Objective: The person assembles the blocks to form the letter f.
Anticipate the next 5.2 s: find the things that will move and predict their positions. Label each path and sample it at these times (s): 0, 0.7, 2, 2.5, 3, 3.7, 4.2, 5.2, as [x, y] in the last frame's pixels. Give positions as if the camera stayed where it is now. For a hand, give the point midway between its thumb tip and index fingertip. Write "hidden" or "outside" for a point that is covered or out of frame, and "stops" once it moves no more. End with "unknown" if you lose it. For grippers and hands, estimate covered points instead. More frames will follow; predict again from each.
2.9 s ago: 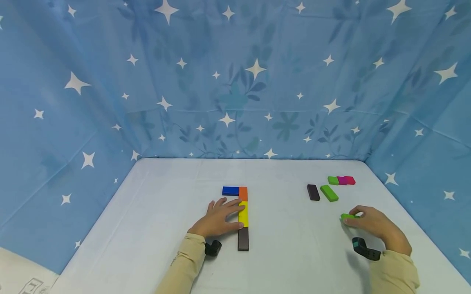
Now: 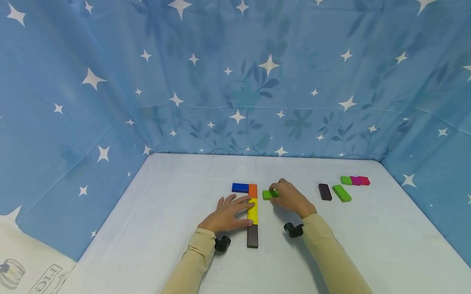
right hand: [274, 198] [269, 193] [268, 192] [268, 192] [269, 189] [285, 183] [306, 177] [341, 188]

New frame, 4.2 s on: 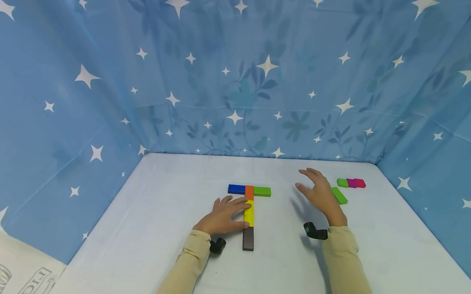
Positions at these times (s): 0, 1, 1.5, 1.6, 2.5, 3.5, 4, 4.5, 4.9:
long green block: [339, 195] [339, 195] [338, 196] [339, 196] [336, 196] [328, 186] [314, 180] [305, 180] [299, 179]
right hand: [303, 179] [338, 190] [340, 198] [340, 198] [339, 197] [330, 186] [317, 182] [308, 181] [302, 180]

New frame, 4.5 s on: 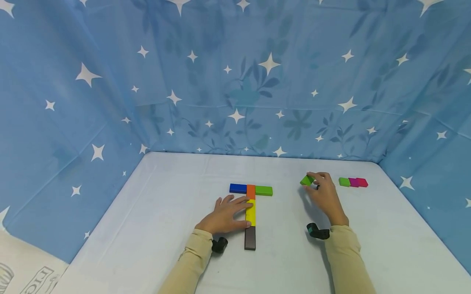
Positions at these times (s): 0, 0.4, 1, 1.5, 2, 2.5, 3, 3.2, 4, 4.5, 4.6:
long green block: [308, 180] [301, 179] [283, 178] [263, 178] [255, 178] [252, 177] stops
right hand: [310, 181] [304, 180] [285, 178] [263, 179] [256, 179] [254, 179] [253, 180] [253, 180] [264, 175] [290, 177] [296, 178]

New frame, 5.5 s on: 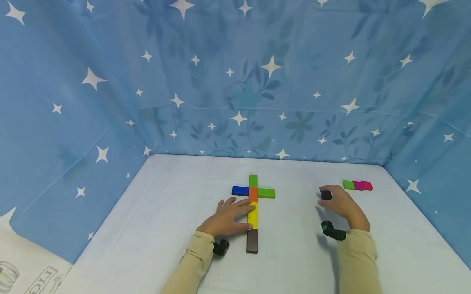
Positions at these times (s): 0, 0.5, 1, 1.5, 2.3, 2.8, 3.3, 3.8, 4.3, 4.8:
long dark brown block: [326, 195] [327, 196] [326, 196] [323, 193] [306, 183] [292, 177] [275, 170] [263, 171] [261, 172] [257, 170]
right hand: [324, 197] [326, 198] [326, 197] [324, 192] [307, 181] [293, 175] [276, 170] [265, 173] [263, 172] [259, 171]

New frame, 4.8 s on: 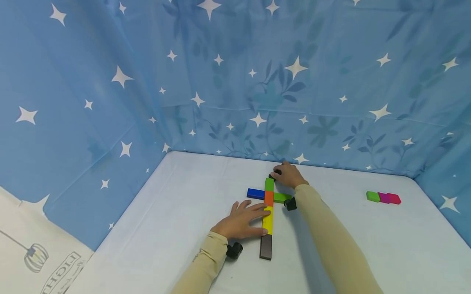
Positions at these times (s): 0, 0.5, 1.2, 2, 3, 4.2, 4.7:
small green square block: [373, 196] [373, 196] [373, 196] hidden hidden [305, 182] [293, 178]
right hand: [277, 174] [276, 171] [293, 169] [364, 195] [372, 199] [309, 183] [297, 179]

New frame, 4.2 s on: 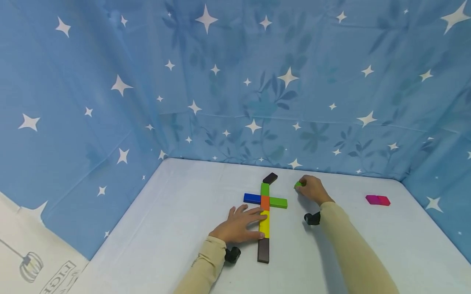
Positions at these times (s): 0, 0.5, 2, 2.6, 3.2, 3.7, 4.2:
small green square block: [299, 185] [288, 182] [281, 174] stops
right hand: [303, 187] [291, 183] [284, 174] [288, 173] [319, 174] [362, 185] [372, 200]

